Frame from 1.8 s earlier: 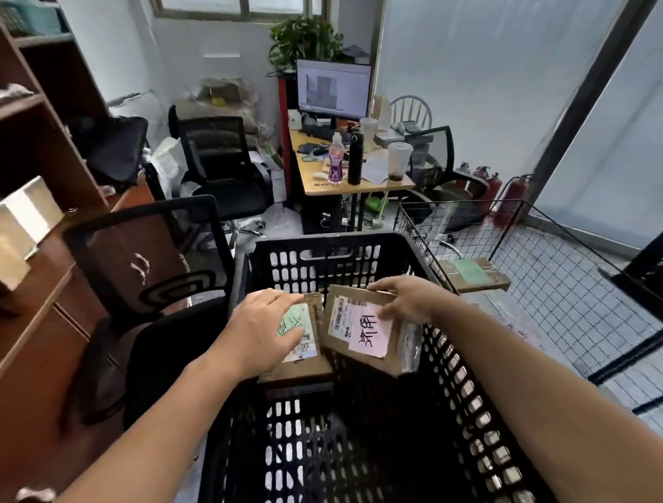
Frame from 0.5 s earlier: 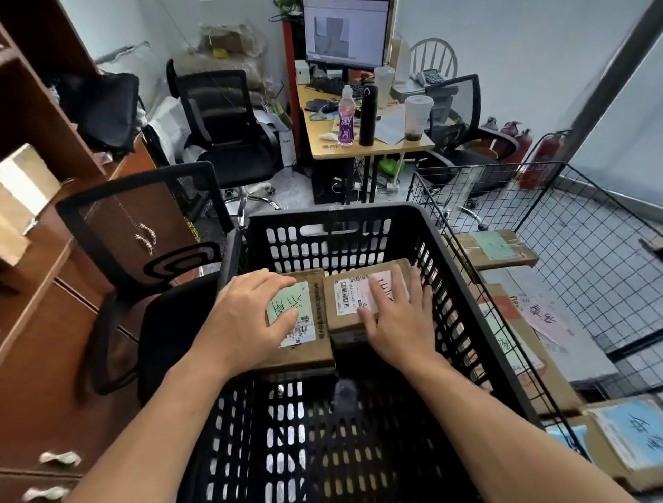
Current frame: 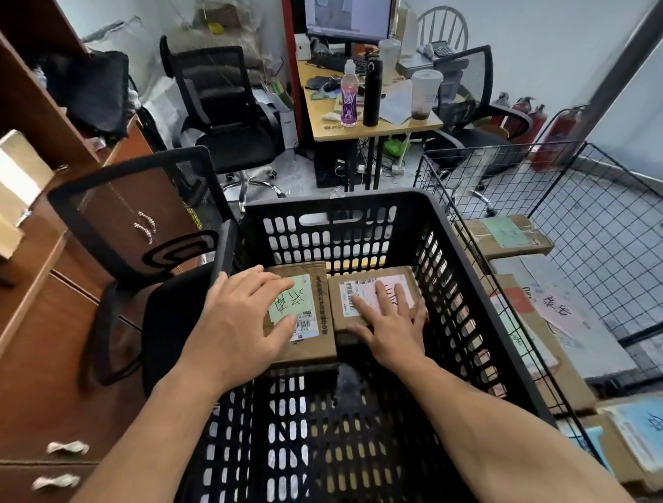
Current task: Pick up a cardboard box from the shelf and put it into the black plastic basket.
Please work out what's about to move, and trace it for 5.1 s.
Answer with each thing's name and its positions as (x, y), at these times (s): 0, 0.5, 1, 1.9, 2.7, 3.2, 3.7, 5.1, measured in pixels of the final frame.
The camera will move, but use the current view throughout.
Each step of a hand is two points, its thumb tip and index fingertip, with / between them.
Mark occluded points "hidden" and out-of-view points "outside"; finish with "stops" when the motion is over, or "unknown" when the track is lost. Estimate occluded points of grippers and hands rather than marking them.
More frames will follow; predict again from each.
small cardboard box with pink note and barcode label: (374, 299) (374, 298) (372, 292) (369, 294) (362, 298) (370, 286) (365, 291) hidden
left hand: (295, 314)/(294, 279) (293, 313)/(292, 278) (297, 317)/(296, 281) (299, 316)/(300, 281) (291, 315)/(291, 274) (287, 304)/(275, 254) (284, 297)/(269, 253) unknown
right hand: (349, 321)/(354, 291) (355, 318)/(363, 291) (348, 299)/(356, 280) (359, 315)/(398, 294) (363, 295)/(386, 273) (336, 287)/(346, 262) (337, 288)/(345, 265) unknown

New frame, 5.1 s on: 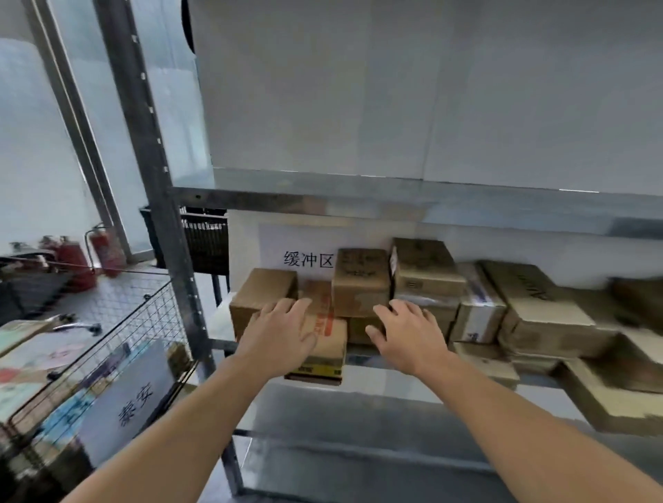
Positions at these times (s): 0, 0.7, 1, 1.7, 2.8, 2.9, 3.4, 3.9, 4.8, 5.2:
printed cardboard box with green note: (362, 280) (362, 271) (359, 274) (351, 267) outside outside outside outside outside outside
left hand: (317, 329)/(309, 296) (357, 291)/(347, 265) (348, 292)/(340, 269) (315, 287)/(308, 268) outside outside outside outside outside outside
right hand: (368, 324)/(374, 307) (376, 287)/(381, 286) (371, 281)/(372, 274) (368, 272)/(365, 255) (76, 332)/(56, 320) outside outside outside outside outside

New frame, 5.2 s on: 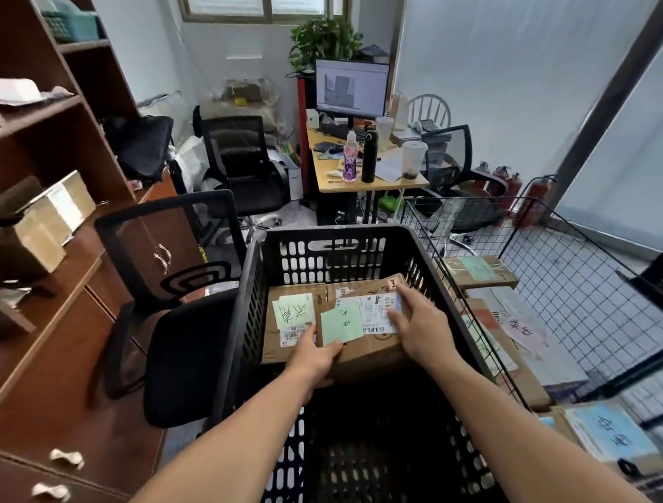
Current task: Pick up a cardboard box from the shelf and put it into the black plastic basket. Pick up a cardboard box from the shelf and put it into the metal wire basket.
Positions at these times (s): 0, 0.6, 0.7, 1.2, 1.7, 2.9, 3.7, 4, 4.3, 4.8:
printed cardboard box with green note: (363, 327) (368, 322) (358, 323) (335, 344) (334, 445) (296, 425) (305, 460) stops
left hand: (339, 342)/(319, 324) (331, 329)/(311, 300) (313, 322)/(298, 286) (287, 300)/(284, 273) (259, 351)/(253, 328) (257, 358)/(250, 330) (334, 366)/(344, 312) (542, 499)/(551, 408) unknown
right hand: (388, 310)/(399, 282) (397, 300)/(417, 262) (387, 301)/(422, 258) (348, 360)/(356, 293) (356, 426)/(341, 365) (311, 428)/(330, 368) (419, 400)/(442, 358) outside unknown

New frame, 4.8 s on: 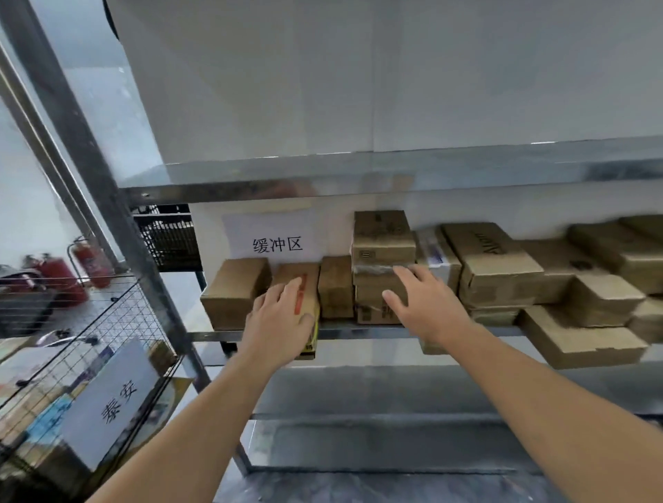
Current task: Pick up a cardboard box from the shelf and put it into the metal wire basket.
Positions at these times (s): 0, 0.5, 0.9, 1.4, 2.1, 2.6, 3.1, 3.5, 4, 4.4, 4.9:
cardboard box with flower drawing and pink note: (382, 239) (384, 241) (380, 244) (389, 271) (310, 291) outside outside outside outside outside outside
left hand: (310, 309)/(297, 274) (362, 249)/(355, 229) (367, 248)/(360, 225) (386, 267)/(355, 252) (331, 338)/(294, 301) outside outside outside outside outside outside
right hand: (386, 289)/(396, 264) (398, 241)/(406, 228) (397, 229)/(401, 225) (446, 277)/(440, 260) (342, 319)/(358, 263) outside outside outside outside outside outside

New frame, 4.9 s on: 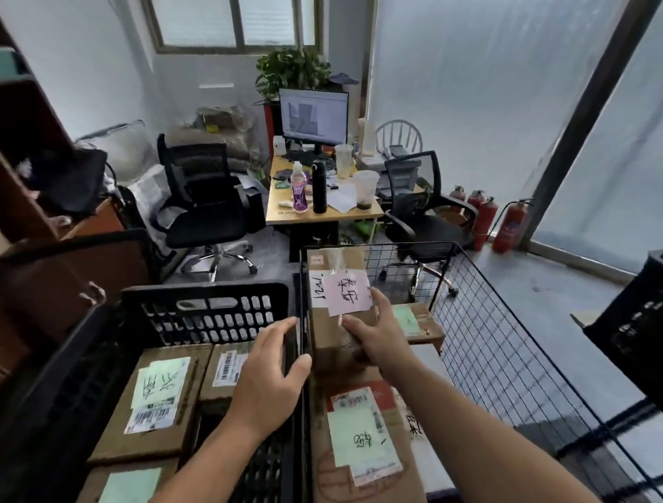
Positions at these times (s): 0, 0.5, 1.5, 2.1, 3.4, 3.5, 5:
cardboard box with flower drawing and pink note: (341, 306) (335, 309) (330, 323) (334, 328) stops
right hand: (337, 320)/(364, 287) (337, 315)/(360, 287) (327, 325)/(356, 299) (356, 327)/(370, 297) unknown

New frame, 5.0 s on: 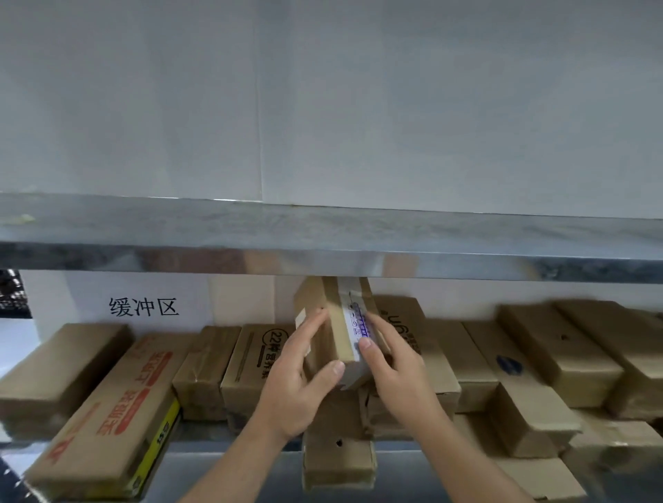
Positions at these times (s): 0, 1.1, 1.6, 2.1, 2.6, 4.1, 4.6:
cardboard box with blue-printed tape and pink note: (338, 327) (157, 430) outside hidden hidden outside outside
left hand: (341, 362)/(330, 313) outside/(75, 468) outside unknown
right hand: (360, 336)/(360, 311) (220, 447)/(221, 392) outside outside outside outside outside

